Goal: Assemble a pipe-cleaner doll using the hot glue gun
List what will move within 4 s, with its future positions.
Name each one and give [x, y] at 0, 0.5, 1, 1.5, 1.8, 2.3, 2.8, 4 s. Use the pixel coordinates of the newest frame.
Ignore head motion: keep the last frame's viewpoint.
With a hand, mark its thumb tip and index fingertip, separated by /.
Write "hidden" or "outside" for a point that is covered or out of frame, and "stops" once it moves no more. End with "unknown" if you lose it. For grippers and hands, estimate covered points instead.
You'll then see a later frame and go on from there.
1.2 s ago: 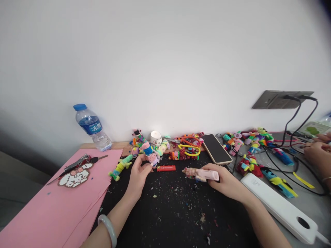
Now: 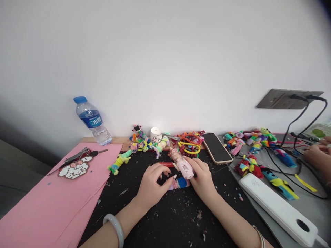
pink hot glue gun: [182, 165] [179, 167] [182, 163] [181, 164] [182, 164] [198, 157] [198, 157] [210, 160]
pink and blue pipe-cleaner doll: [179, 183] [179, 183] [179, 183] [179, 183] [179, 183] [179, 183] [179, 183] [168, 168]
small beige and blue pipe-cleaner piece: hidden hidden [170, 163] [171, 164] [168, 162] [166, 172] [163, 173] hidden
left hand: [170, 176]/[170, 175] [171, 174]/[171, 176] [165, 169]/[169, 168] [166, 171]/[169, 167] [163, 168]/[165, 165] [161, 174]/[164, 171] [160, 172]/[165, 172] [164, 175]/[163, 167]
right hand: [189, 169]/[184, 158] [187, 171]/[180, 160] [189, 169]/[183, 159] [189, 170]/[182, 161] [188, 169]/[183, 161] [200, 163]/[197, 155] [200, 163]/[197, 156] [198, 164]/[198, 159]

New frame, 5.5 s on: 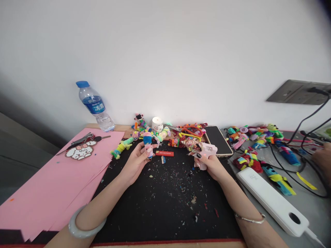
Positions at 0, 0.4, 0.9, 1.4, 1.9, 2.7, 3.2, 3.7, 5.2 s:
pink hot glue gun: [204, 151] [199, 155] [199, 154] [202, 152] [202, 153] [196, 157] [189, 159] [187, 160] [190, 161]
pink and blue pipe-cleaner doll: [148, 144] [153, 145] [154, 147] [156, 149] [162, 160] [149, 152] [142, 148] [146, 145] [146, 145]
left hand: [151, 149]/[151, 145] [150, 148]/[154, 146] [152, 151]/[153, 145] [156, 154]/[155, 144] [162, 165]/[163, 153] [157, 155]/[150, 149] [149, 147]/[145, 145] [145, 145]/[148, 144] [146, 145]/[146, 144]
right hand: [198, 154]/[195, 156] [192, 160]/[192, 157] [192, 159]/[193, 159] [193, 157]/[194, 157] [194, 157]/[194, 156] [191, 162]/[189, 155] [192, 164]/[187, 154] [199, 166]/[188, 153] [162, 167]/[155, 165]

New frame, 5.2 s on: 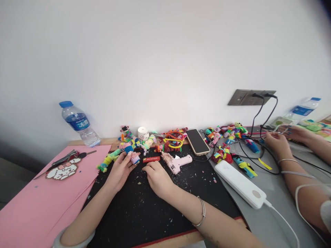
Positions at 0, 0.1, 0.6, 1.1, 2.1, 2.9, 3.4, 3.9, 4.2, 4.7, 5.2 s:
pink and blue pipe-cleaner doll: [131, 154] [131, 153] [133, 155] [134, 155] [135, 156] [137, 157] [141, 158] [142, 158] [143, 156] stops
small beige and blue pipe-cleaner piece: hidden hidden hidden hidden [143, 165] [144, 167] [147, 163] [148, 162] [151, 159] [148, 163] [147, 163]
left hand: [131, 154]/[131, 153] [132, 154]/[131, 153] [134, 154]/[134, 153] [135, 155]/[134, 153] [137, 156]/[135, 154] [138, 156]/[137, 154] [143, 160]/[141, 154] [144, 161]/[143, 154] [144, 160]/[143, 152] [145, 161]/[145, 153] [145, 163]/[148, 155]
right hand: [148, 171]/[142, 171] [147, 173]/[140, 172] [145, 175]/[141, 176] [145, 175]/[140, 173] [146, 169]/[141, 167] [145, 170]/[142, 166] [150, 165]/[144, 159] [150, 165]/[146, 161] [156, 161]/[150, 156] [153, 163]/[148, 162] [152, 164]/[148, 164]

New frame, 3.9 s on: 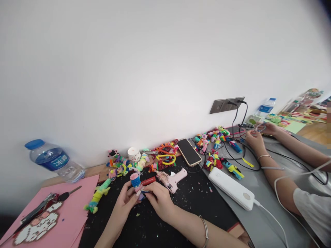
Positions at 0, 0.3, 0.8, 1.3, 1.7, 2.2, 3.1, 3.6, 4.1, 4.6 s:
left hand: [139, 190]/[137, 180] [139, 189]/[137, 178] [141, 191]/[139, 179] [142, 194]/[143, 181] [141, 193]/[143, 182] [140, 193]/[142, 181] [141, 194]/[142, 180] [142, 196]/[143, 180] [142, 196]/[143, 184] [144, 202]/[143, 185]
right hand: [147, 193]/[141, 191] [153, 187]/[146, 183] [149, 190]/[144, 190] [149, 191]/[144, 193] [148, 192]/[144, 195] [149, 192]/[148, 196] [152, 188]/[150, 195] [150, 190]/[150, 196] [153, 186]/[152, 194] [148, 194]/[148, 200]

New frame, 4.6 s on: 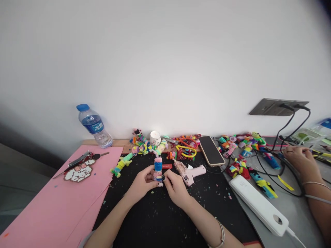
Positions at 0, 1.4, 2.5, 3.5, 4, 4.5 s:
pink and blue pipe-cleaner doll: [158, 171] [167, 174] stops
small beige and blue pipe-cleaner piece: [160, 179] [160, 180] [162, 184] [157, 186] [156, 190] hidden
left hand: [162, 184]/[162, 169] [158, 176]/[160, 182] [161, 178]/[163, 187] [161, 188]/[155, 192] [158, 198]/[153, 197] [155, 204]/[151, 203]
right hand: [166, 178]/[165, 184] [165, 180]/[165, 188] [165, 180]/[163, 193] [161, 185]/[165, 197] [158, 190]/[161, 200] [156, 194]/[160, 204]

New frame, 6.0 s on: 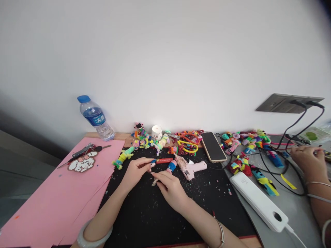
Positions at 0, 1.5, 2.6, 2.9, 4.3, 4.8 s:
pink hot glue gun: [190, 168] [190, 168] [190, 168] [190, 168] [187, 169] [203, 163]
pink and blue pipe-cleaner doll: [171, 167] [166, 170] [164, 173] [165, 172] [170, 171] [169, 162]
left hand: [153, 164]/[155, 162] [156, 165]/[151, 176] [154, 173]/[154, 176] [161, 181]/[159, 183] [170, 176]/[172, 164] [167, 164]/[164, 156]
right hand: [159, 181]/[151, 175] [173, 173]/[170, 177] [169, 176]/[166, 178] [164, 179]/[164, 184] [201, 174]/[187, 162] [197, 165]/[195, 162]

